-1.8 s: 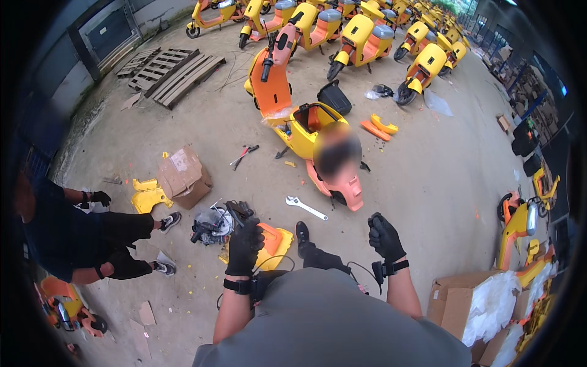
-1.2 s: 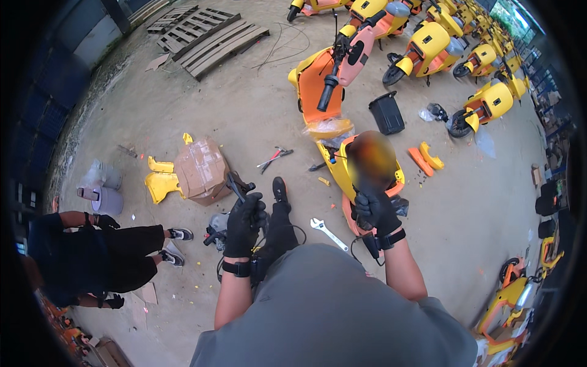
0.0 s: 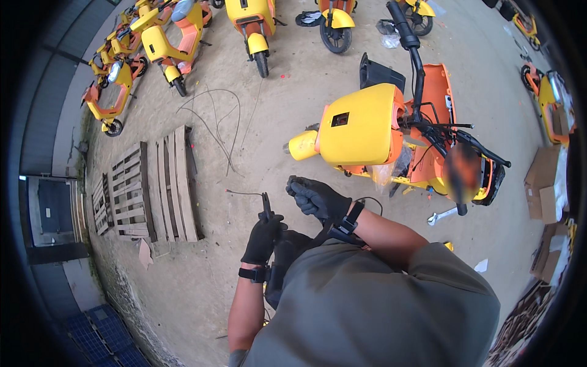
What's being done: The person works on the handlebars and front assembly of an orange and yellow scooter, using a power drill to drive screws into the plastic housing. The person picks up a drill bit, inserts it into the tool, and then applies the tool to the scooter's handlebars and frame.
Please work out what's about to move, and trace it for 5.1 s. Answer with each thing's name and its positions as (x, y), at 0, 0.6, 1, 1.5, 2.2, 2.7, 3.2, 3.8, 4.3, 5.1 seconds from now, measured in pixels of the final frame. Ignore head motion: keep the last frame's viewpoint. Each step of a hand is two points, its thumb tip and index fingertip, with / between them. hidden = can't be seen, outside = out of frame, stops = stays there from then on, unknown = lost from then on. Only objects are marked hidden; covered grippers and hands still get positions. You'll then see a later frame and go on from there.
black brake lever with short wire: (266, 206) (313, 216) (332, 210) (344, 201) (343, 208) stops
small black clamps and screws: (293, 183) (347, 236) (348, 232) (350, 222) (348, 218) (348, 218) (348, 218) (348, 218) hidden hidden
black brake lever on brake cable: (483, 150) (483, 150) (483, 150) (483, 150) (483, 150) (483, 150) (483, 150) (483, 150) (483, 150) (486, 137)
left hand: (278, 217)/(283, 218) (305, 226)/(303, 228) (319, 215)/(317, 213) (333, 206)/(332, 203) (317, 215)/(318, 210) (305, 222)/(304, 219) (302, 220)/(298, 221) (271, 140)/(271, 144) (278, 88)/(283, 90) (393, 90)/(400, 89)
right hand: (295, 182)/(297, 192) (344, 236)/(341, 238) (343, 230)/(339, 232) (344, 221)/(343, 221) (343, 230)/(344, 229) (339, 241)/(342, 240) (309, 259)/(307, 259) (321, 226)/(319, 230) (360, 191)/(358, 187) (462, 140)/(463, 133)

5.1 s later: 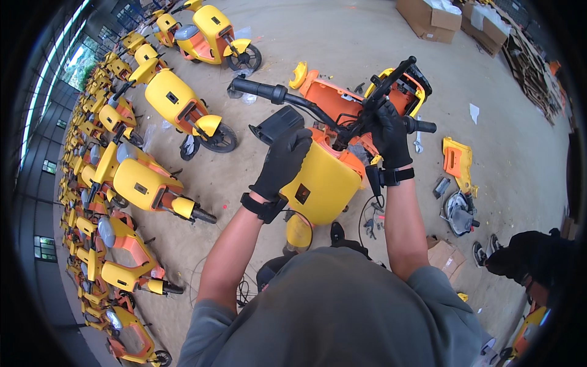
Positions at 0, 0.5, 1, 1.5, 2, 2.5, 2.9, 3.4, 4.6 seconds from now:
black brake lever on brake cable: (389, 83) (283, 126) (275, 123) (271, 125) (272, 126) (272, 127) (274, 121) (276, 118) (375, 126)
left hand: (308, 144)/(310, 135) (308, 124)/(308, 108) (281, 111)/(292, 109) (272, 116)/(288, 109) (276, 119)/(289, 111) (272, 119)/(289, 111) (277, 112)/(293, 111) (288, 109)/(292, 113) (236, 204)/(234, 203)
right hand: (379, 105)/(373, 100) (315, 119)/(310, 114) (384, 116)/(362, 117) (346, 155)/(341, 152) (342, 107)/(334, 102) (313, 134)/(311, 120) (318, 139)/(316, 124) (323, 136)/(319, 124) (364, 128)/(364, 120)

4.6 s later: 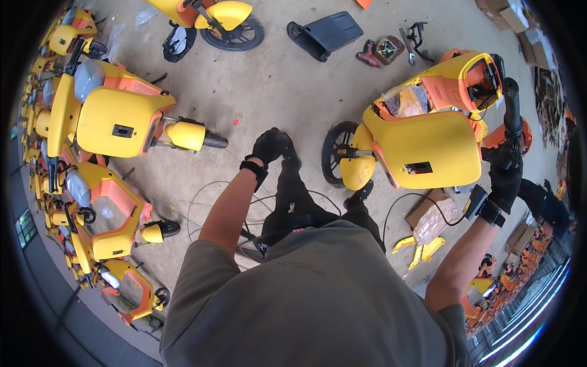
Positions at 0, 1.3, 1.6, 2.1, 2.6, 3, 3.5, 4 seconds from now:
black brake lever on brake cable: (507, 151) (479, 166) (485, 161) (487, 156) (486, 158) (501, 153) (493, 161) (502, 158)
left hand: (289, 142)/(280, 138) (479, 59)/(470, 78) (490, 110)/(495, 120) (503, 121)/(491, 138) (497, 125)/(482, 141) (515, 127)/(495, 145) (493, 122)/(487, 139) (489, 123)/(476, 137)
right hand: (505, 153)/(506, 144) (476, 162)/(482, 157) (493, 154)/(489, 150) (500, 161)/(491, 156) (493, 159)/(484, 157) (499, 146)/(498, 153) (493, 156)/(484, 158) (500, 158)/(492, 157)

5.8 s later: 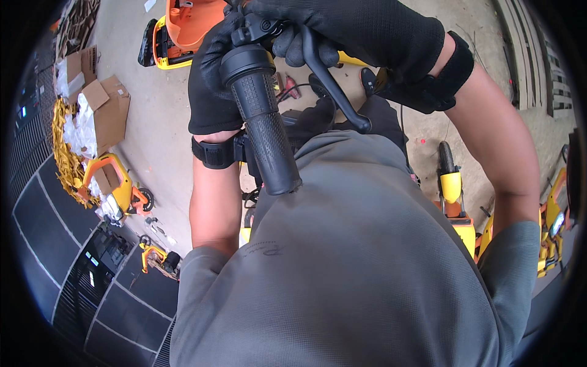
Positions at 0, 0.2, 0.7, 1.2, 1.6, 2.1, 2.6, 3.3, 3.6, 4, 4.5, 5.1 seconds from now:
black brake lever on brake cable: (303, 44) (277, 47) (267, 39) (286, 30) (267, 70) (261, 75) (280, 58) (275, 39) (266, 32) (258, 20) (174, 20) (174, 20)
left hand: (250, 48)/(252, 22) (235, 55)/(231, 32) (238, 85)/(236, 68) (229, 83)/(241, 82) (219, 73)/(242, 86) (202, 78)/(242, 89) (209, 79)/(248, 87) (213, 71)/(248, 61) (221, 69)/(218, 41) (216, 76)/(221, 49) (280, 173)/(285, 172) (325, 187)/(326, 187)
right hand: outside/(272, 26) (238, 9)/(252, 36) (230, 1)/(235, 28) outside/(257, 24) (245, 62)/(230, 42) (244, 65)/(237, 53) (265, 52)/(251, 47) (238, 17)/(250, 31) (238, 8)/(253, 31) (228, 3)/(229, 24) (427, 59)/(427, 56) (391, 57)/(394, 57)

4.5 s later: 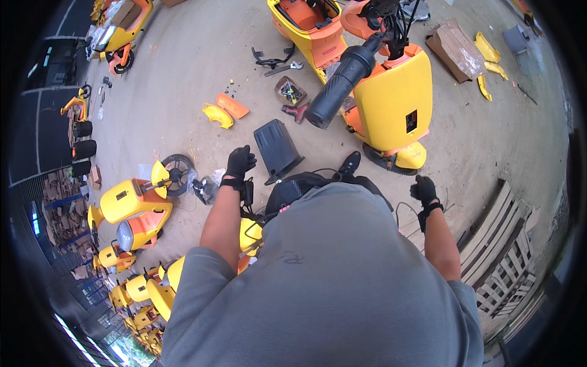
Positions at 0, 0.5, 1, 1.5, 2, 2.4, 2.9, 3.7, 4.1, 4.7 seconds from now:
black plastic storage bin: (277, 150) (277, 150) (277, 150) (277, 150) (277, 150) (274, 154) (255, 144) stops
yellow-handled screwdriver: (291, 95) (291, 95) (291, 95) (291, 95) (291, 95) (291, 95) (291, 95) (291, 95) (302, 93) (296, 82)
left hand: (249, 147)/(252, 151) (260, 192)/(260, 193) (257, 222)/(255, 218) (231, 201)/(235, 202) (270, 203)/(271, 203) (275, 187)/(273, 184) (233, 154)/(235, 154) stops
right hand: (414, 191)/(416, 190) (398, 166)/(398, 168) (377, 180)/(376, 173) (310, 121)/(314, 121) (298, 106)/(304, 106) (301, 105)/(305, 99) (310, 106)/(309, 105) (297, 103)/(299, 99) (306, 98)/(310, 95) (298, 87)/(303, 85)

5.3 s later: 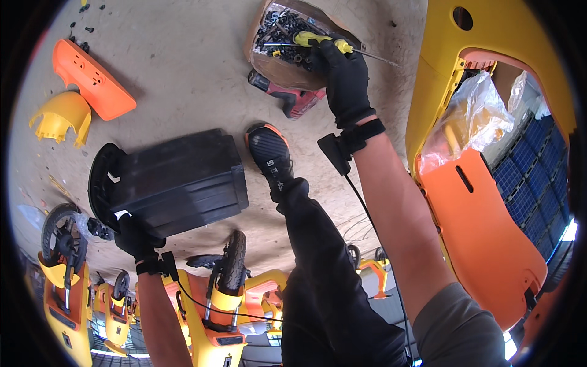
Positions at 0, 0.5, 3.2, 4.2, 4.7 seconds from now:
left hand: (125, 215)/(128, 216) (125, 215)/(128, 218) (146, 175)/(122, 172) (160, 217)/(146, 221) (160, 222)/(145, 225)
right hand: (326, 41)/(322, 42) (294, 42)/(294, 38) (340, 236)/(339, 233) (303, 58)/(303, 62) (284, 48)/(280, 41)

